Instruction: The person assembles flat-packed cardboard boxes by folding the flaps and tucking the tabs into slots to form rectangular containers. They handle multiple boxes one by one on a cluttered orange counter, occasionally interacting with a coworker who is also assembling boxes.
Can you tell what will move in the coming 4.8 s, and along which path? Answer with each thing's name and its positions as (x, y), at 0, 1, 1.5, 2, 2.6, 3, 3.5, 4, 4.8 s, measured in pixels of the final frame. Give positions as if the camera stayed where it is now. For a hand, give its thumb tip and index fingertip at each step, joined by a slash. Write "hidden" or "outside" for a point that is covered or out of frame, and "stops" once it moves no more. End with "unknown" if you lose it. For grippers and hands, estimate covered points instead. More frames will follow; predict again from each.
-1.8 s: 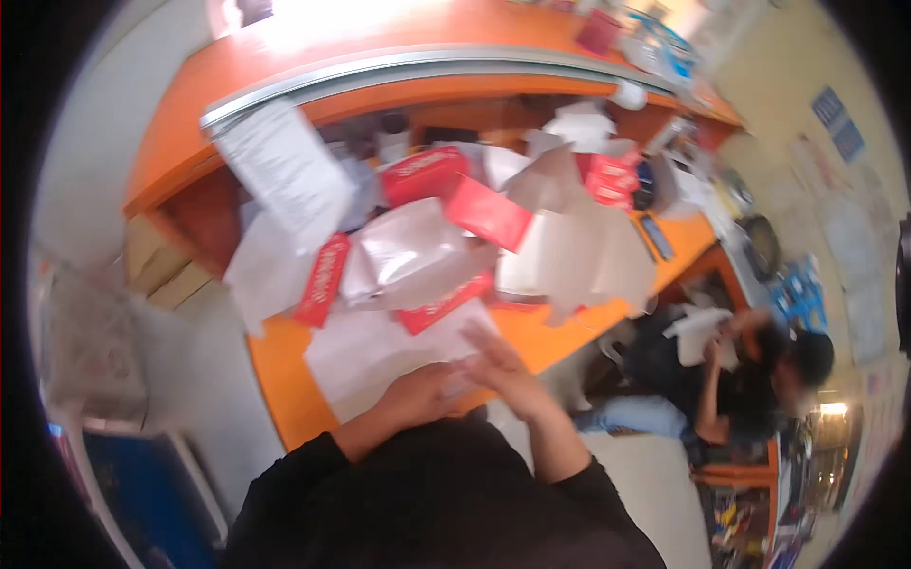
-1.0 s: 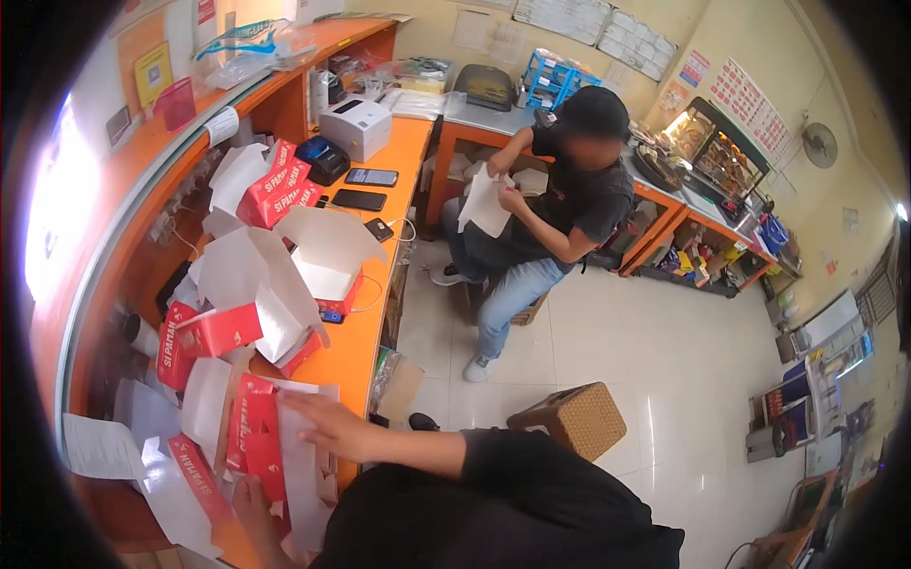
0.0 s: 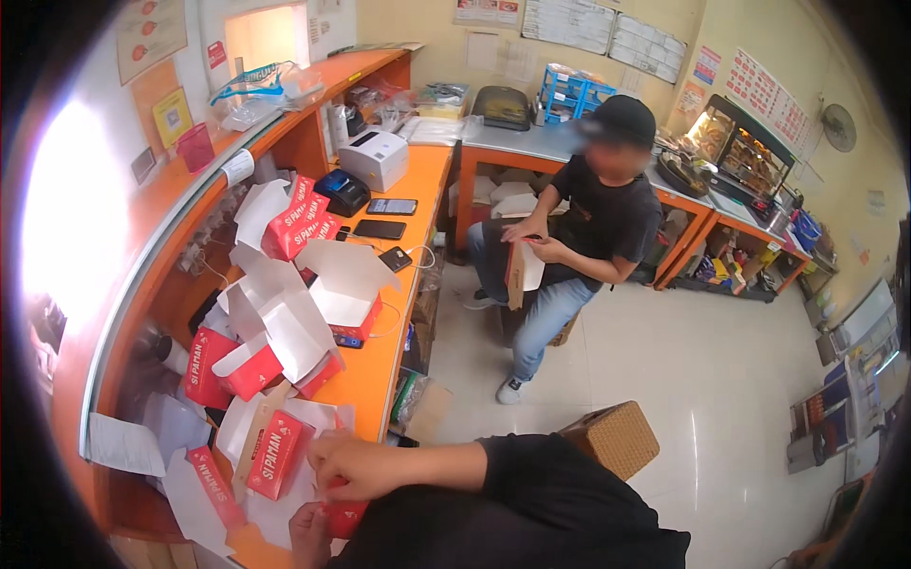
red and white cardboard food box: (325, 484) (410, 373) (408, 332) (491, 374) (497, 366) (503, 361) (489, 363) (499, 371) (463, 381)
left hand: (316, 509)/(326, 508) (448, 348)/(453, 334) (488, 346)/(489, 337) (494, 390)/(498, 391) (517, 383)/(517, 379) (509, 387)/(506, 384) (521, 388)/(521, 377) (523, 384)/(522, 389) (532, 378)/(522, 370)
right hand: (330, 495)/(314, 478) (546, 363)/(521, 341) (524, 346)/(516, 305) (700, 273)/(710, 275) (540, 326)/(534, 297) (531, 331)/(537, 310) (533, 353)/(529, 354) (543, 359)/(538, 359) (514, 362)/(507, 330)

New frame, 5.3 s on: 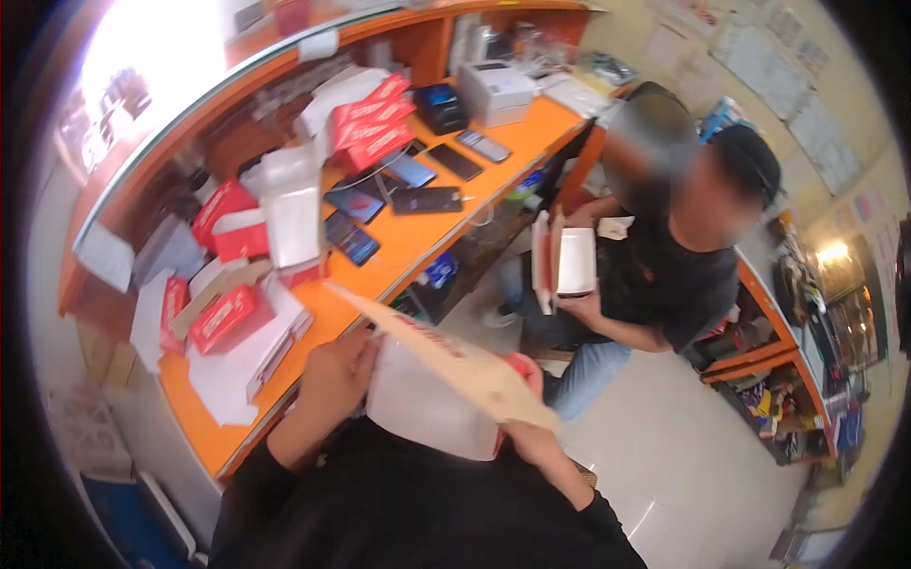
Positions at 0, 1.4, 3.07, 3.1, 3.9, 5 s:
red and white cardboard food box: (441, 387) (354, 343) (216, 172) stops
red and white cardboard food box: (226, 312) (226, 312) (228, 260) (232, 259) (217, 279) (217, 279)
red and white cardboard food box: (249, 363) (249, 363) (263, 364) (266, 364) (244, 366) (207, 386)
left hand: (371, 353)/(365, 348) (349, 428)/(310, 329) (250, 307)/(261, 285) (251, 308)/(263, 285) (278, 396)/(282, 393) (234, 439)/(247, 426)
right hand: (483, 410)/(516, 356) (456, 366)/(448, 328) (300, 418)/(300, 415) (301, 420)/(302, 416) (282, 397)/(289, 389) (265, 302)/(262, 298)

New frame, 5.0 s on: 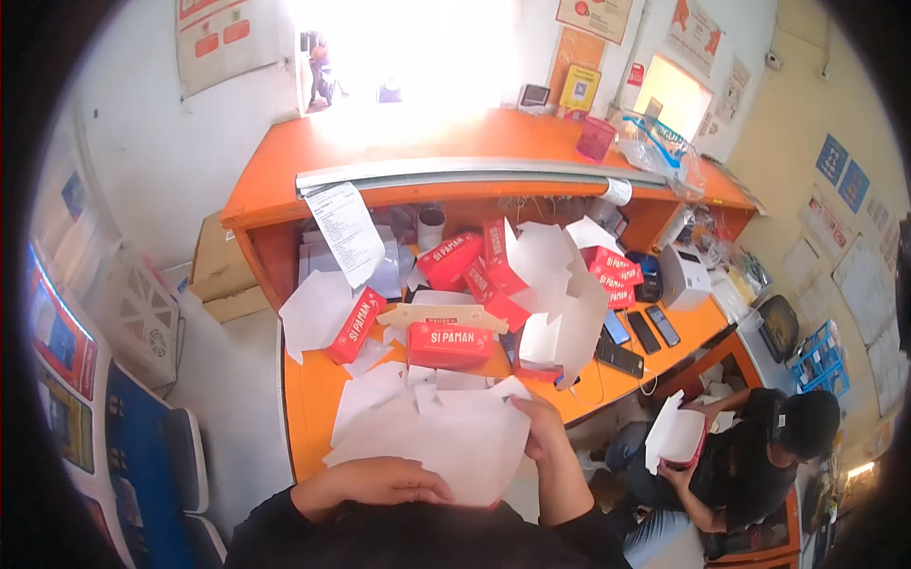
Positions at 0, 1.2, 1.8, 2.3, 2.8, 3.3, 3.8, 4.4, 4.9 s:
red and white cardboard food box: (434, 441) (423, 407) (457, 429) (437, 442) (449, 440) (452, 462) (440, 459) (458, 418) (465, 259)
left hand: (433, 496)/(446, 487) (449, 421)/(466, 418) (445, 480)/(450, 475) (446, 467)/(458, 462) (388, 400)/(384, 385) (407, 445)/(407, 447) (408, 448)/(394, 448) (425, 485)/(406, 400) (463, 327)/(421, 271)
right hand: (516, 394)/(502, 384) (474, 456)/(471, 434) (488, 436)/(483, 418) (468, 462)/(469, 450) (496, 455)/(509, 413) (489, 475)/(510, 433) (470, 480)/(491, 438) (533, 425)/(508, 409) (461, 456)/(470, 426)

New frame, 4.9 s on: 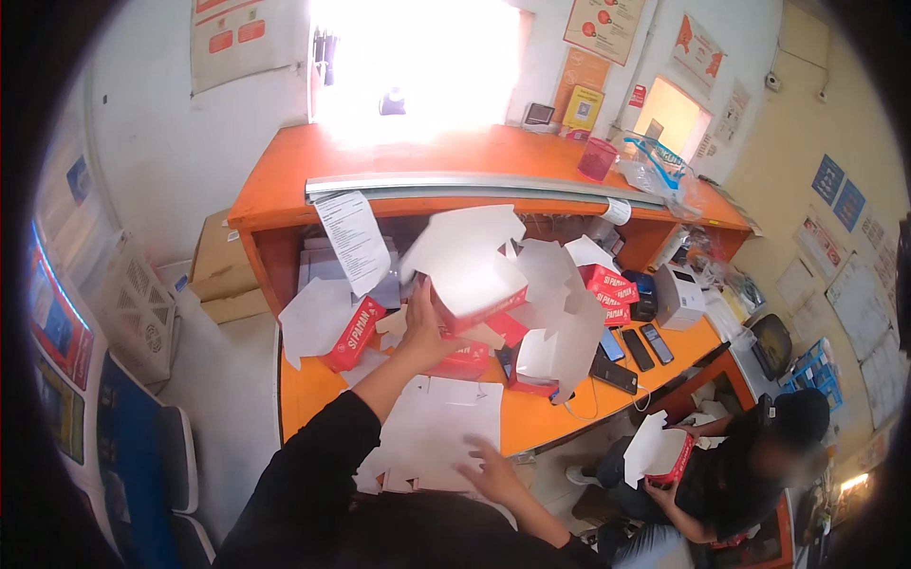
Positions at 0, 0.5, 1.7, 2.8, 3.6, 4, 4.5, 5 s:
red and white cardboard food box: (434, 431) (418, 427) (440, 444) (426, 414) (471, 448) (456, 455) (455, 457) (438, 430)
left hand: (464, 340)/(426, 282) (444, 476)/(443, 469) (440, 460)/(443, 462) (433, 421)/(452, 426) (446, 487)/(455, 481) (449, 486)/(459, 484) (447, 490)/(455, 490) (460, 487)/(465, 471)
right hand: (457, 466)/(467, 437) (457, 482)/(455, 473) (479, 445)/(482, 430) (480, 480)/(483, 453) (492, 458)/(491, 442) (473, 479)/(468, 477) (468, 493)/(464, 487) (455, 459)/(468, 437)

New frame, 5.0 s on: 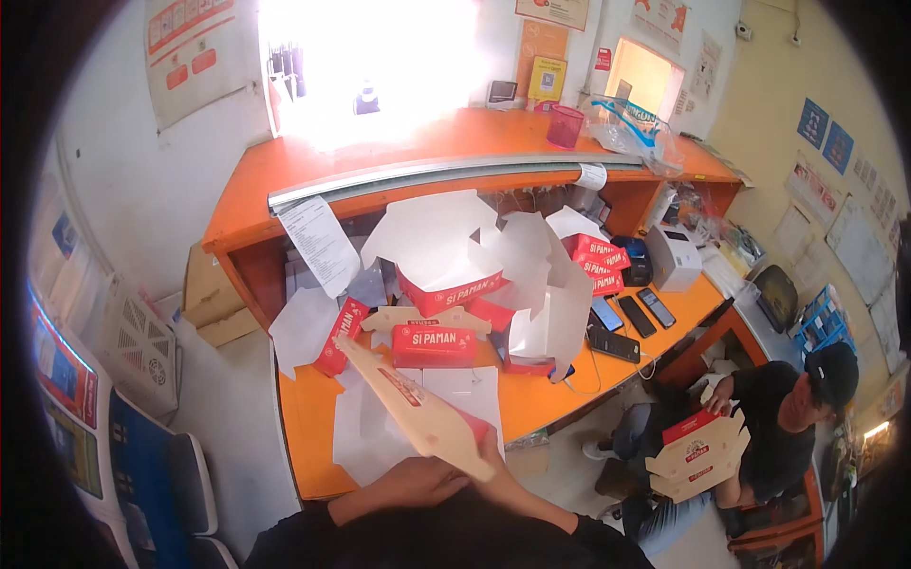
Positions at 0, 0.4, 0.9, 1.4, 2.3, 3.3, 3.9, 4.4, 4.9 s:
red and white cardboard food box: (427, 424) (446, 456) (455, 478) (460, 431) (527, 245) stops
red and white cardboard food box: (373, 427) (373, 427) (373, 427) (373, 427) (417, 429) (427, 436) (445, 401) (433, 396) (434, 392)
stack of flat white box blanks: (376, 431) (376, 431) (376, 431) (376, 431) (376, 431) (419, 427) (436, 392) stops
left hand: (459, 480)/(464, 462) (376, 418)/(375, 408) (405, 455)/(402, 451) (412, 500)/(391, 393) (447, 491)/(456, 464) (433, 495)/(443, 493) (360, 407)/(349, 382) (341, 443)/(360, 407) (340, 436)/(363, 404)
right hand: (450, 451)/(464, 427) (491, 455)/(504, 421) (482, 485)/(501, 445) (538, 476)/(531, 415) (479, 488)/(468, 461) (495, 452)/(498, 453) (526, 431)/(529, 417) (522, 417)/(525, 406) (511, 421)/(517, 409)

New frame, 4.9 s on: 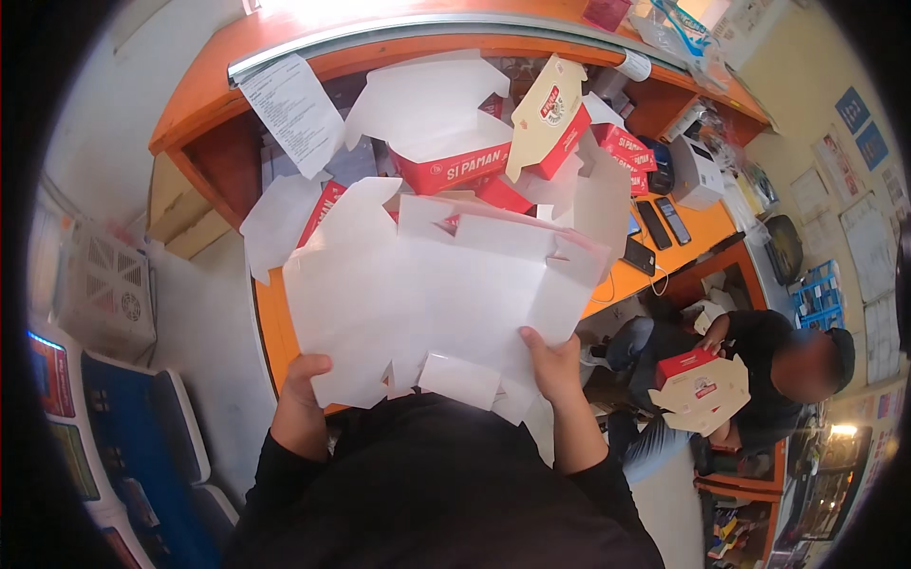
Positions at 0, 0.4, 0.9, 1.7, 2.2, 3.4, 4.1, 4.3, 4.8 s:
red and white cardboard food box: (438, 299) (427, 309) (417, 328) (427, 346) (405, 341) (398, 306) (549, 314) (588, 385) (636, 424)
stack of flat white box blanks: (438, 303) (427, 313) (462, 333) stops
left hand: (321, 359)/(346, 312) (293, 349)/(323, 303) (341, 330)/(325, 298) (393, 330)/(399, 338) (385, 344)/(391, 358) (420, 343)/(428, 322) (554, 375)/(564, 365) (562, 416)/(565, 418) (620, 432)/(614, 428)
right hand: (523, 330)/(528, 315) (508, 337)/(517, 321) (467, 375)/(469, 341) (471, 367)/(481, 322) (422, 372)/(420, 367) (457, 378)/(464, 331) (576, 390)/(599, 352) (621, 404)/(640, 377) (665, 429)/(672, 424)

